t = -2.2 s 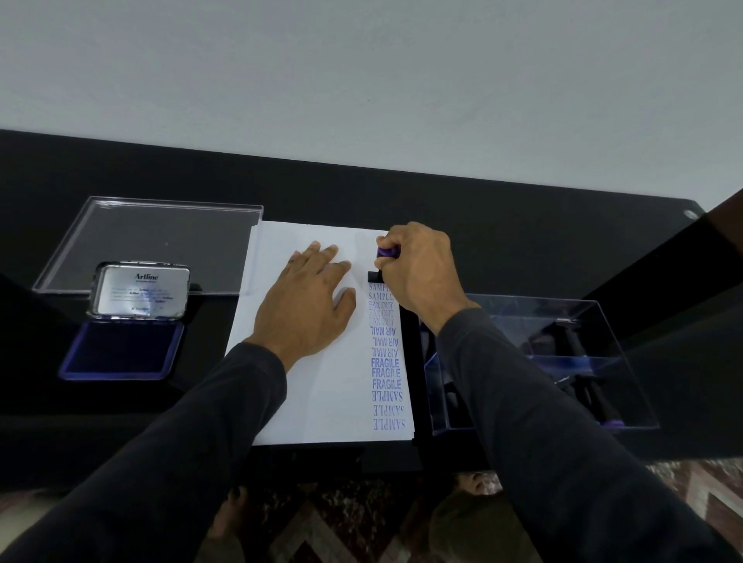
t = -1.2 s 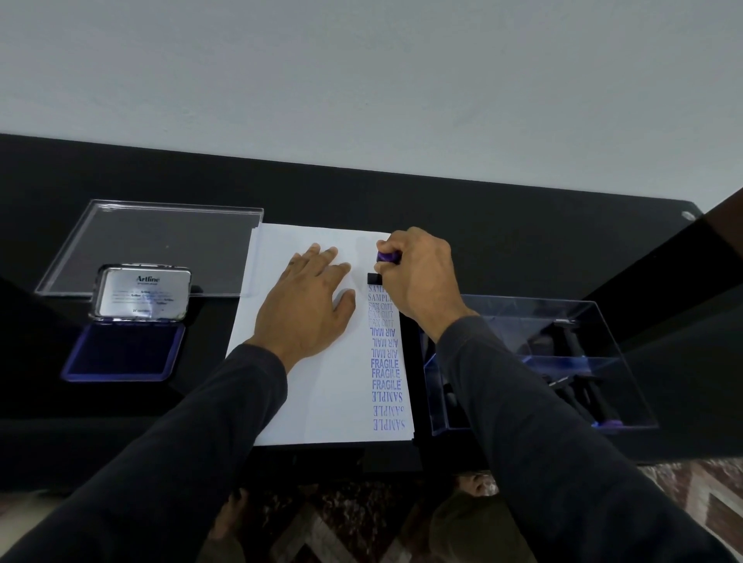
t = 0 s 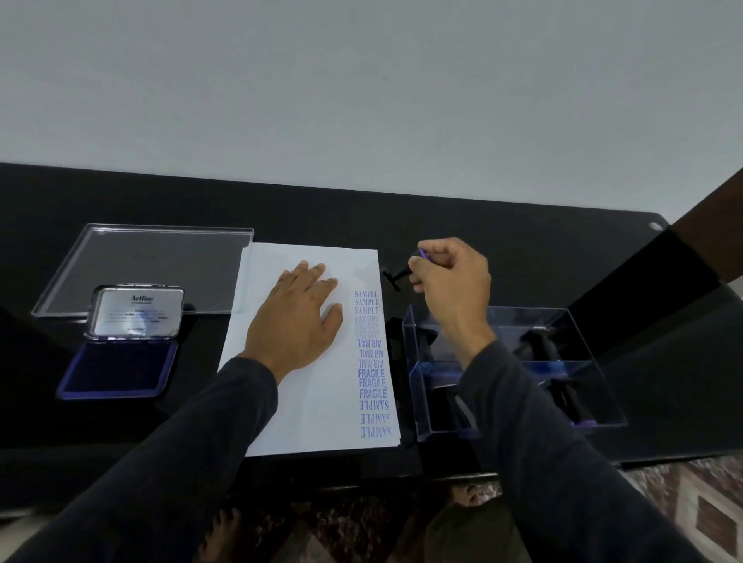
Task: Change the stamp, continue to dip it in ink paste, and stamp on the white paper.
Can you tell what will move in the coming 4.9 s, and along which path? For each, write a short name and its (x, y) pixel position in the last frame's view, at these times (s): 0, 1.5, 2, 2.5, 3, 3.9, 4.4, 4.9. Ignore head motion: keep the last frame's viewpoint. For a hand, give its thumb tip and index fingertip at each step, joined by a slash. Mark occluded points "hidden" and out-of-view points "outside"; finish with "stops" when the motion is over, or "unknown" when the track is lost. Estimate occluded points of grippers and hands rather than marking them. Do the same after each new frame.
black rubber stamp with purple cap: (406, 270) (543, 346) (523, 342) (518, 342) (527, 358) stops
black rubber stamp with blue cap: (427, 345) (427, 345) (427, 345) (427, 345) (427, 345) (428, 339) (435, 336) (395, 309)
left hand: (338, 302)/(330, 276) (504, 345)/(497, 311) (499, 351)/(493, 319) (495, 347)/(489, 316) (411, 332)/(404, 306) (369, 355)/(360, 327) (370, 357)/(358, 328) (317, 344)/(309, 312)
right hand: (411, 259)/(417, 247) (544, 349)/(549, 343) (543, 348)/(542, 345) (546, 342)/(542, 357) (457, 342)/(454, 333) (430, 342)/(429, 345) (449, 338)/(438, 325) (404, 314)/(397, 301)

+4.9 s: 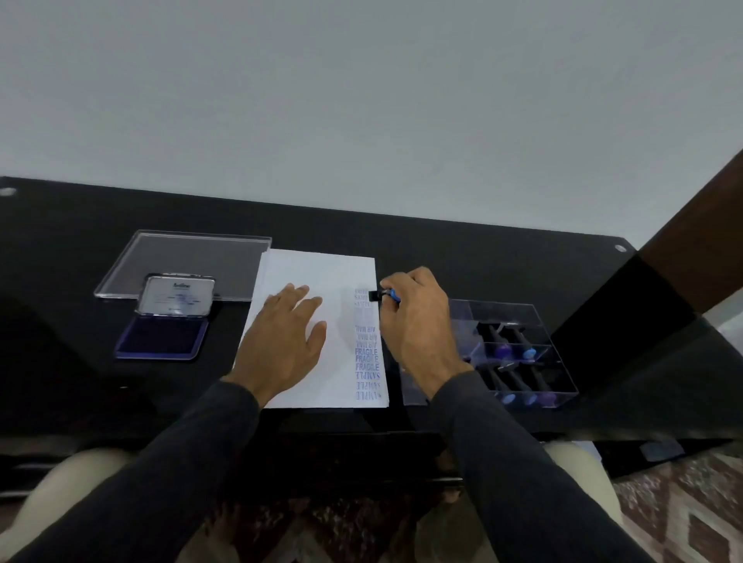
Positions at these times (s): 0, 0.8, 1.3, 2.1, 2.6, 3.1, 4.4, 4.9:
black rubber stamp with blue cap: (385, 296) (187, 305) (156, 320) (156, 323) (155, 322) stops
left hand: (321, 322)/(316, 299) (142, 348)/(125, 320) (128, 361)/(111, 335) stops
right hand: (390, 293)/(385, 284) (200, 302)/(185, 289) (161, 315)/(151, 304) (155, 322)/(149, 311) (151, 311)/(154, 310) (154, 319)/(149, 309) (151, 315)/(149, 309) (151, 317)/(147, 303)

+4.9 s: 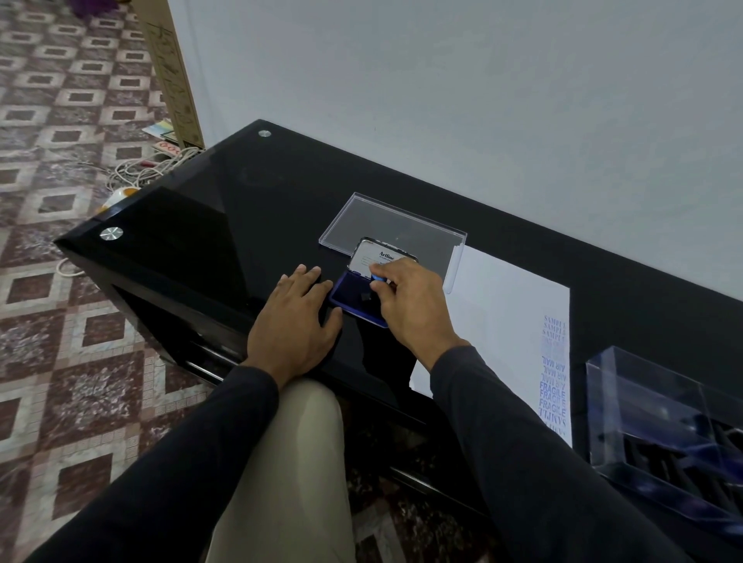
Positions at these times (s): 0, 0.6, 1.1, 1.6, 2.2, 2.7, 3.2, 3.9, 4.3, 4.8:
black rubber stamp with blue cap: (373, 286) (373, 286) (395, 279) (518, 293) (580, 299) (574, 301) (572, 302) stops
left hand: (337, 308)/(327, 280) (338, 308)/(327, 280) (356, 303)/(344, 268) (471, 315)/(462, 282) (526, 312)/(517, 286) (533, 310)/(526, 286) (528, 310)/(521, 289) stops
right hand: (377, 281)/(375, 266) (378, 283)/(374, 271) (399, 277)/(395, 260) (524, 288)/(525, 272) (584, 293)/(586, 278) (580, 295)/(580, 284) (577, 294)/(575, 286) (577, 296)/(576, 296) (577, 299)/(575, 294) (573, 302)/(572, 296)

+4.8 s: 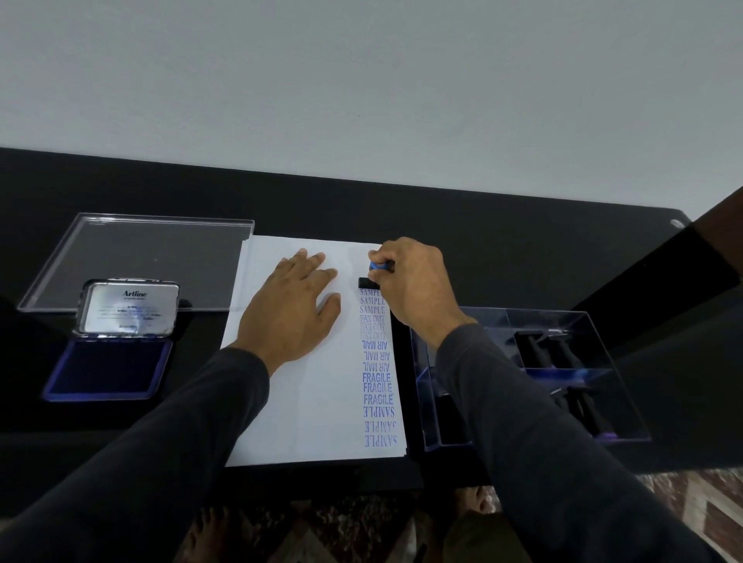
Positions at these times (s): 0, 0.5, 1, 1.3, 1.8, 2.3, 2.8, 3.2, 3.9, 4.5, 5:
black rubber stamp with blue cap: (375, 273) (375, 270) (376, 272) (375, 270) (375, 272) (375, 271) (377, 272) (413, 254) (416, 255) (416, 255) (374, 262)
left hand: (335, 290)/(329, 266) (336, 291)/(330, 266) (337, 291)/(329, 267) (336, 291)/(330, 265) (335, 291)/(329, 267) (336, 291)/(329, 266) (335, 291)/(330, 267) (336, 291)/(330, 264) (336, 290)/(330, 265) (336, 291)/(330, 267) (308, 290)/(300, 254)
right hand: (377, 268)/(376, 261) (376, 260)/(374, 253) (376, 264)/(374, 258) (374, 259)/(375, 249) (373, 267)/(374, 259) (373, 263)/(374, 251) (377, 263)/(375, 257) (436, 253)/(426, 243) (436, 256)/(428, 244) (437, 257)/(430, 245) (398, 261)/(393, 233)

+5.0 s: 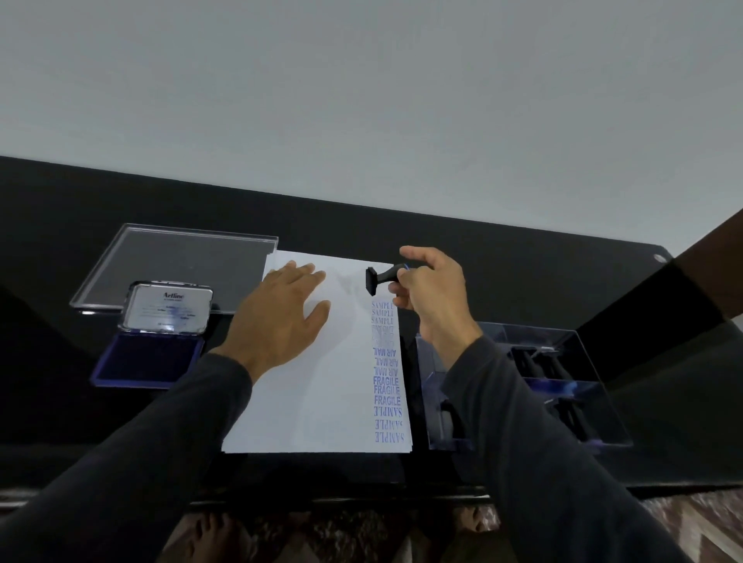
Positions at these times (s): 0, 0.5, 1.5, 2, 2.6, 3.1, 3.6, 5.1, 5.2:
black rubber stamp with blue cap: (385, 276) (261, 300) (131, 345) stops
left hand: (325, 299)/(319, 268) (190, 335)/(185, 311) (110, 394)/(90, 352) (119, 390)/(92, 349) stops
right hand: (407, 276)/(403, 252) (277, 290)/(271, 275) (133, 342)/(122, 318) (129, 351)/(120, 332) (129, 347)/(122, 329) (130, 342)/(123, 320) stops

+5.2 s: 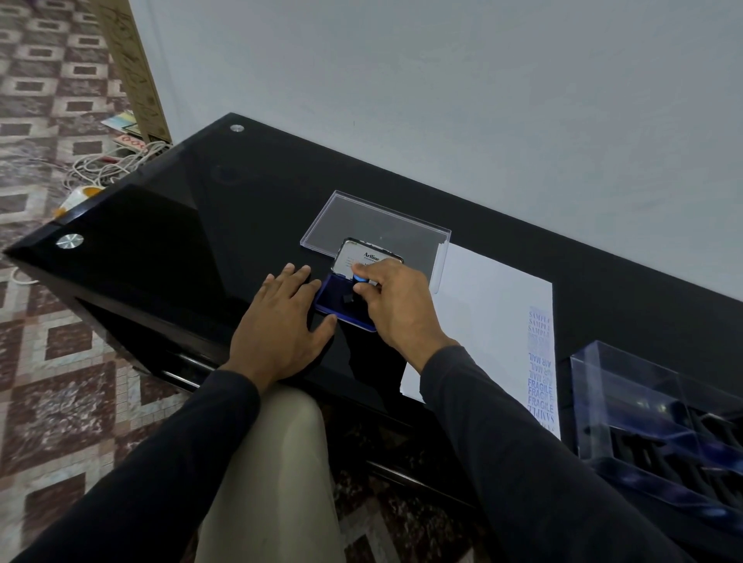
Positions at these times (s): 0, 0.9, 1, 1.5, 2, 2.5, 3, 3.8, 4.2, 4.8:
black rubber stamp with blue cap: (356, 287) (363, 288) (373, 286) (492, 293) (568, 294) (565, 291) (556, 293) stops
left hand: (332, 316)/(315, 279) (334, 311)/(316, 270) (340, 310)/(324, 268) (448, 311)/(438, 274) (514, 310)/(505, 278) (521, 301)/(513, 278) (516, 304)/(506, 284) stops
right hand: (359, 283)/(357, 264) (367, 286)/(364, 267) (377, 286)/(375, 266) (499, 290)/(498, 272) (572, 292)/(574, 275) (570, 288)/(570, 271) (560, 288)/(561, 272) (557, 292)/(557, 279) stops

